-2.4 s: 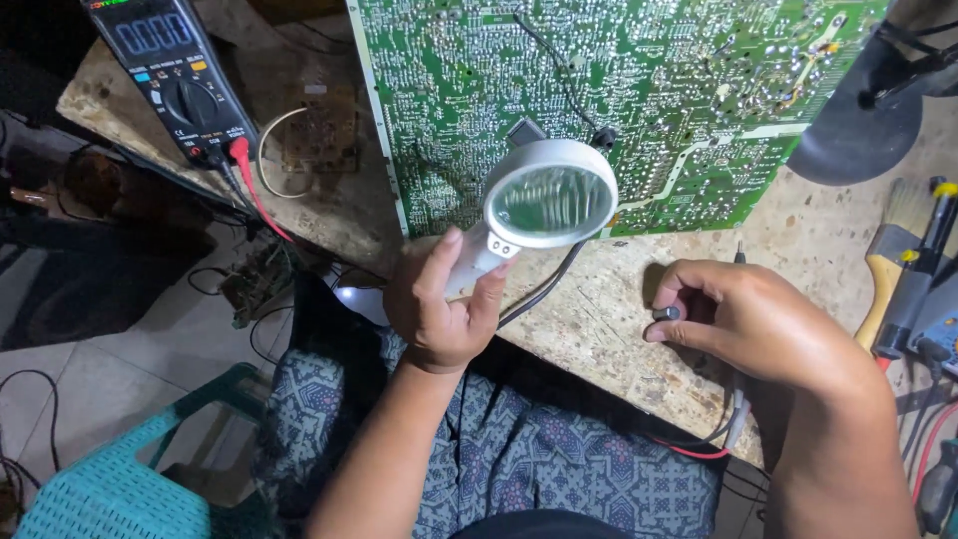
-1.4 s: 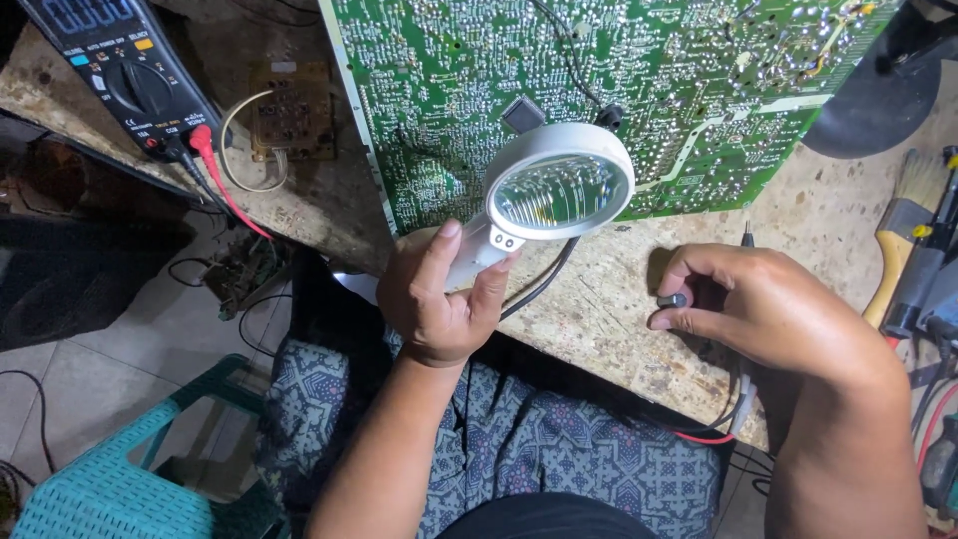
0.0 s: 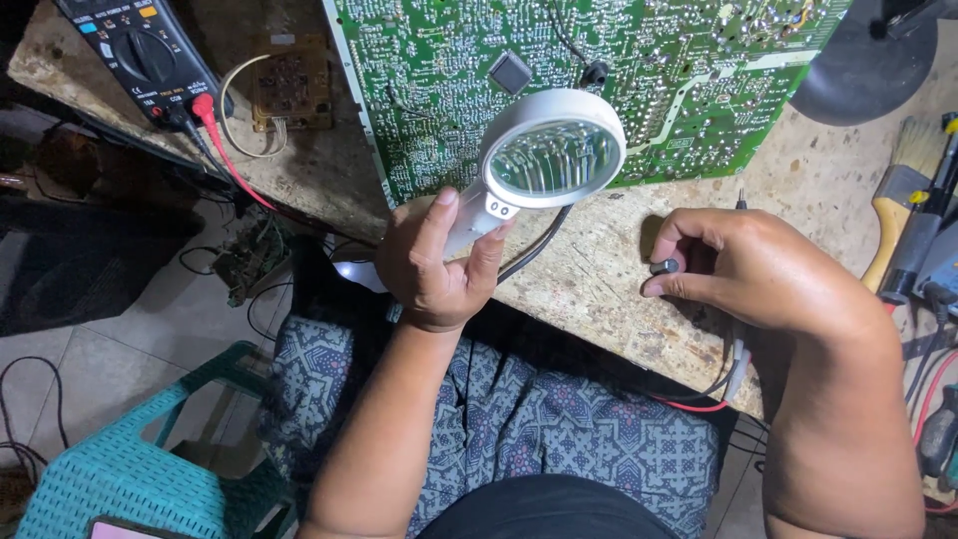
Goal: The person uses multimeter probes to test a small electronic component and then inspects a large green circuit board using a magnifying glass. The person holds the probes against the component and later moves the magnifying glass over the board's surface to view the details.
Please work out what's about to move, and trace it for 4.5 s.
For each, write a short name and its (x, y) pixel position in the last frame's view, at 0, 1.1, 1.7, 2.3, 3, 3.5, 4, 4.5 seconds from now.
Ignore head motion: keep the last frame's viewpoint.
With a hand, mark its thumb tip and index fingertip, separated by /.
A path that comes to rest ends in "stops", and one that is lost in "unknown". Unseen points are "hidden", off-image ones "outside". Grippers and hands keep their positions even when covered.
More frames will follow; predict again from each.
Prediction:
white handheld magnifying glass: (521, 180) (550, 207) (548, 220) (543, 230) (536, 209) (540, 208) stops
left hand: (500, 228)/(445, 202) (508, 251)/(474, 213) (509, 259)/(476, 223) (507, 266)/(471, 232) (501, 252)/(460, 218) (504, 253)/(465, 217) stops

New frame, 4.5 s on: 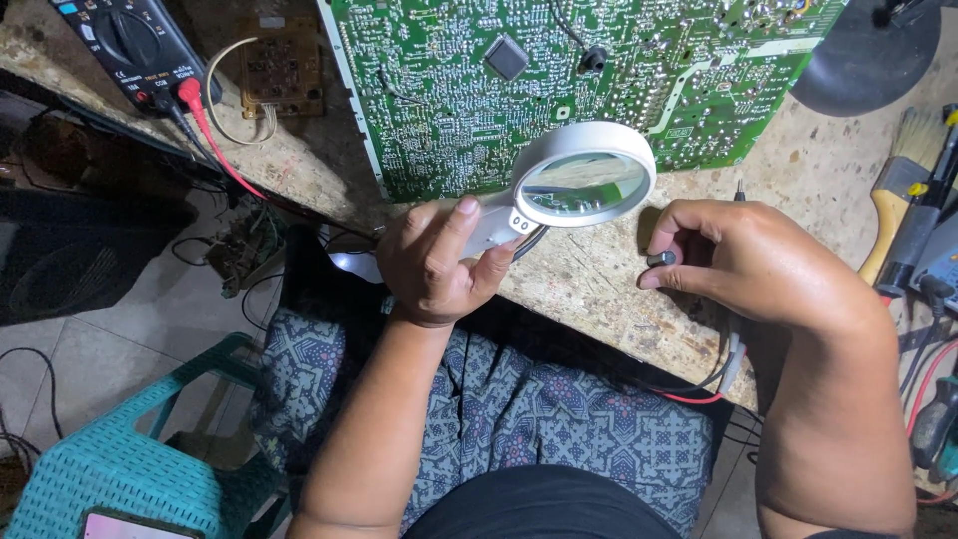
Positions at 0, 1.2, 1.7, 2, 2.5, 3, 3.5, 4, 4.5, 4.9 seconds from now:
white handheld magnifying glass: (542, 204) (548, 240) (676, 275) stops
small black capacitor: (662, 259) (750, 227) (828, 165) (836, 147) (878, 121) (868, 125) (871, 125) (869, 127) (873, 119) (860, 123)
left hand: (506, 246)/(467, 211) (541, 305)/(495, 273) (676, 326)/(644, 294) (677, 333)/(635, 293) (636, 195)/(549, 88) (635, 189)/(553, 81) (637, 195)/(554, 82) (626, 194)/(549, 91) (489, 106)/(324, 44) (517, 56)/(315, 2)
right hand: (651, 287)/(657, 267) (737, 243)/(739, 215) (805, 183)/(843, 145) (818, 157)/(859, 126) (866, 125)/(913, 86) (858, 129)/(896, 93) (855, 132)/(894, 98) (855, 140)/(896, 99) (856, 128)/(892, 83) (844, 135)/(880, 88)

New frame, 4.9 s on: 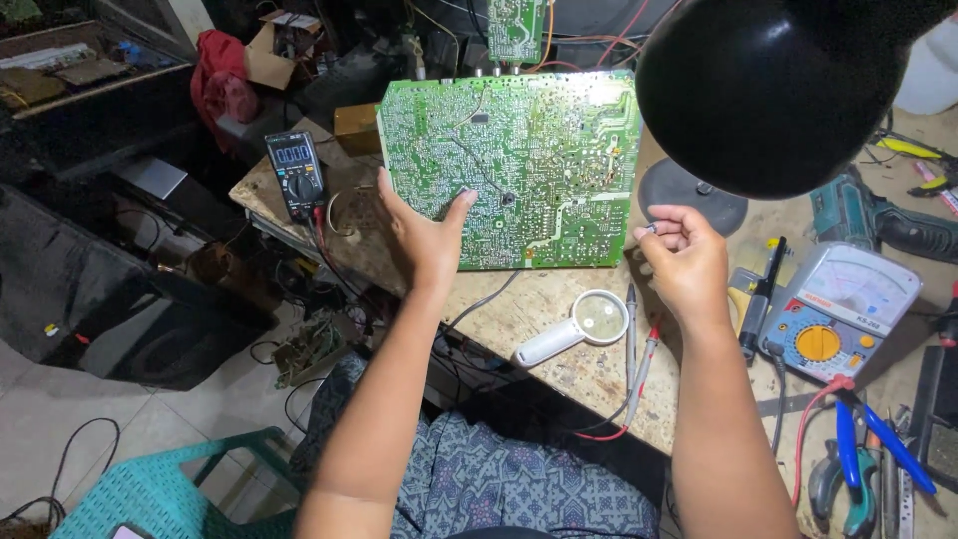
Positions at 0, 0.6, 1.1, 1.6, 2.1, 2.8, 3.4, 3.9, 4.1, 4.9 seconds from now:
white handheld magnifying glass: (576, 328) (576, 328) (576, 327) (618, 326) (675, 349) stops
small black capacitor: (650, 228) (645, 229) (658, 222) (708, 212) (685, 219) (569, 299) (558, 300) (555, 300) (552, 302) (538, 300)
left hand: (472, 194)/(384, 169) (457, 206)/(378, 183) (561, 364)/(538, 333) (612, 356)/(583, 338) (676, 383)/(656, 336) (553, 306)/(549, 296) (544, 305)/(537, 293) (537, 298)/(533, 291) stops
right hand: (641, 233)/(655, 211) (637, 235)/(654, 211) (650, 224)/(666, 209) (696, 211)/(718, 196) (673, 220)/(698, 202) (566, 314)/(574, 293) (581, 298)/(574, 293) (575, 293)/(569, 297) (572, 293)/(571, 302) (582, 273)/(582, 283)

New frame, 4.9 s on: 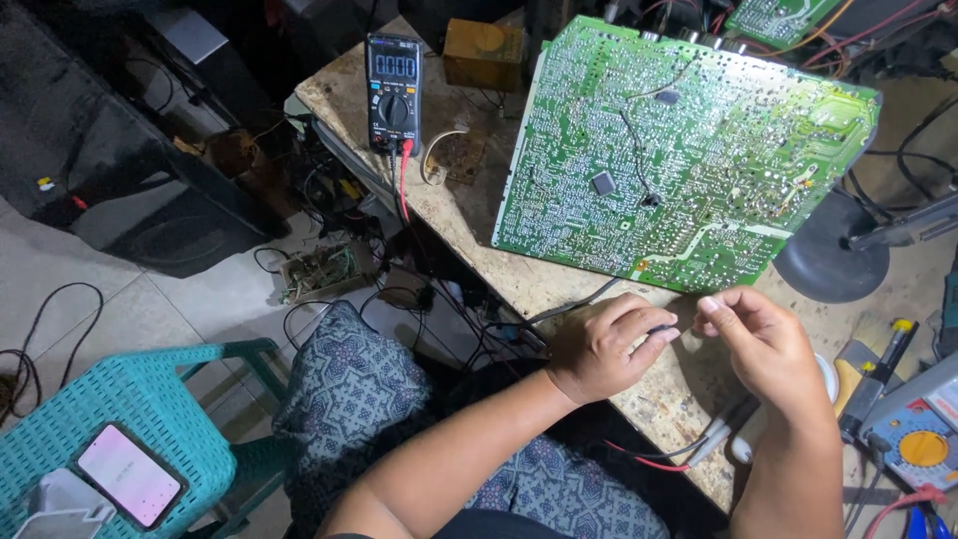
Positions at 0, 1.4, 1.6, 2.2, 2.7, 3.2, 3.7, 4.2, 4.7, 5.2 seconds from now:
white handheld magnifying glass: (775, 416) (775, 416) (775, 416) (775, 416) (775, 416) (775, 416) (775, 416) (793, 413) (684, 357) (585, 313)
small black capacitor: (660, 329) (679, 339) (678, 337) (675, 342) (669, 350) stops
left hand: (673, 330)/(671, 321) (679, 341)/(680, 351) (679, 341)/(678, 352) (675, 345)/(682, 350) (680, 363)/(685, 344) (744, 423)/(722, 405) (736, 416)/(729, 397) (783, 443)/(763, 411) (671, 400)/(650, 352) (561, 317)/(557, 284)
right hand: (706, 306)/(700, 316) (678, 329)/(684, 329) (679, 330)/(686, 330) (681, 333)/(687, 331) (764, 292)/(755, 295) (836, 278)/(829, 281) (858, 280)/(849, 280) (898, 279)/(888, 284) (910, 287)/(901, 287) (771, 272)/(777, 253)

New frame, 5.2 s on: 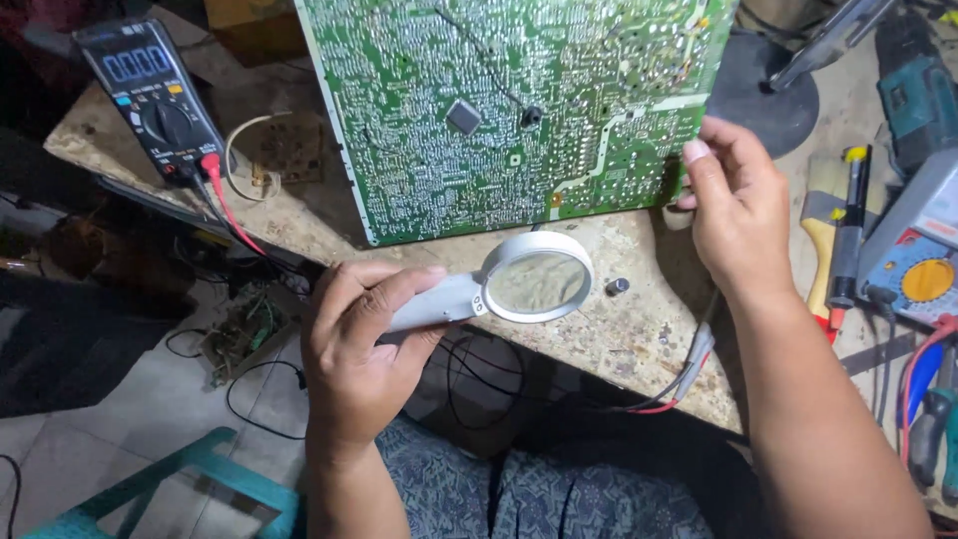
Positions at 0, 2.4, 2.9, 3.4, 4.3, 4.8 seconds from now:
white handheld magnifying glass: (486, 292) (498, 221) (490, 219) (492, 225) (505, 221) (494, 220)
left hand: (459, 309)/(432, 271) (474, 288)/(455, 249) (474, 279)/(455, 246) (466, 278)/(443, 242) stops
right hand: (694, 149)/(694, 124) (850, 381)/(832, 365) unknown

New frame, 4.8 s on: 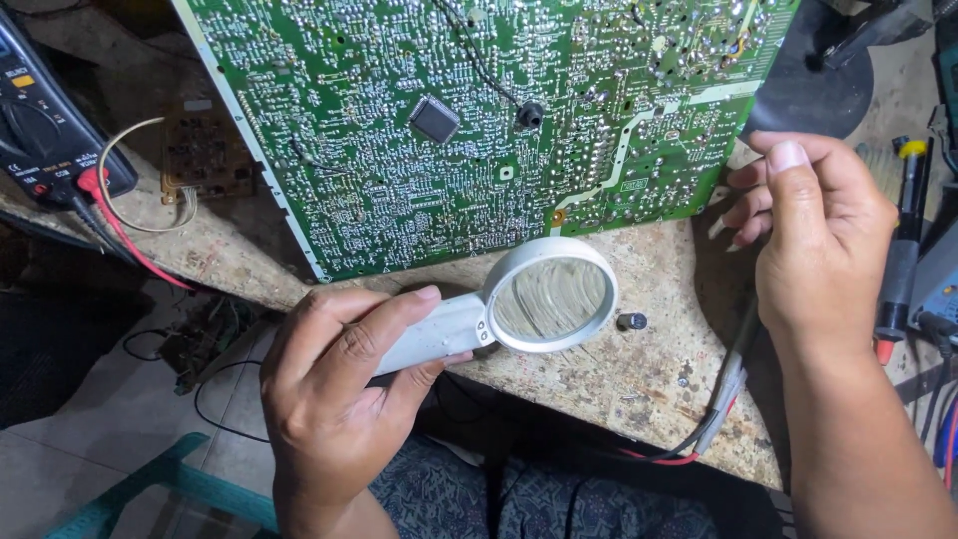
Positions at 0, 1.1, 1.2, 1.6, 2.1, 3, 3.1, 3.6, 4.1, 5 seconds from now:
white handheld magnifying glass: (494, 316) (518, 391) (522, 404) (520, 414) (514, 407) (513, 407) (513, 403) (517, 401) (522, 390) (537, 386)
left hand: (458, 337)/(425, 294) (460, 365)/(445, 363) (447, 374)/(447, 372) (448, 423)/(441, 387) (451, 401)/(434, 381) (457, 398)/(435, 379) (451, 395)/(434, 377) (455, 384)/(440, 372) (465, 376)/(443, 366) (473, 373)/(461, 362)

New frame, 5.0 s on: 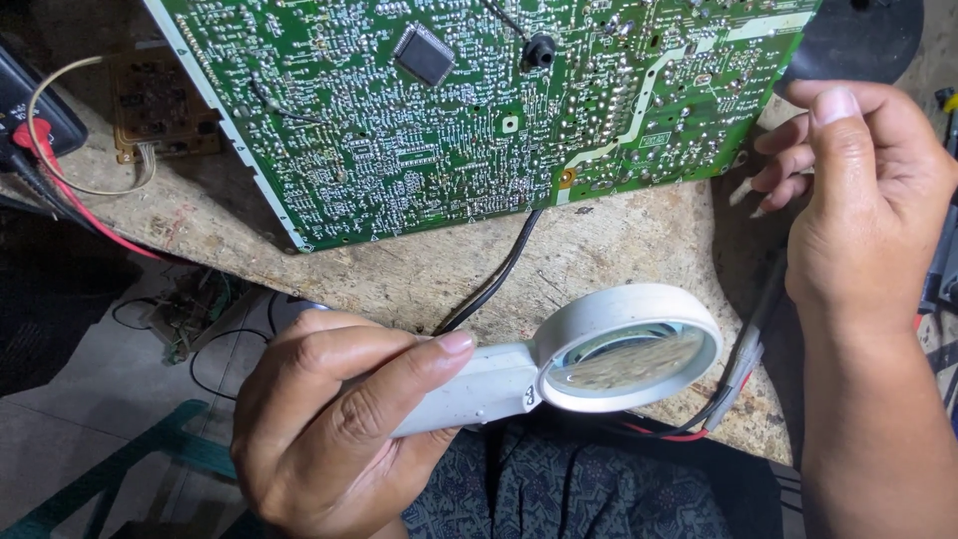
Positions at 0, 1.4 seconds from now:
white handheld magnifying glass: (545, 371) (518, 344)
left hand: (471, 355)/(457, 345) (459, 339)/(432, 320)

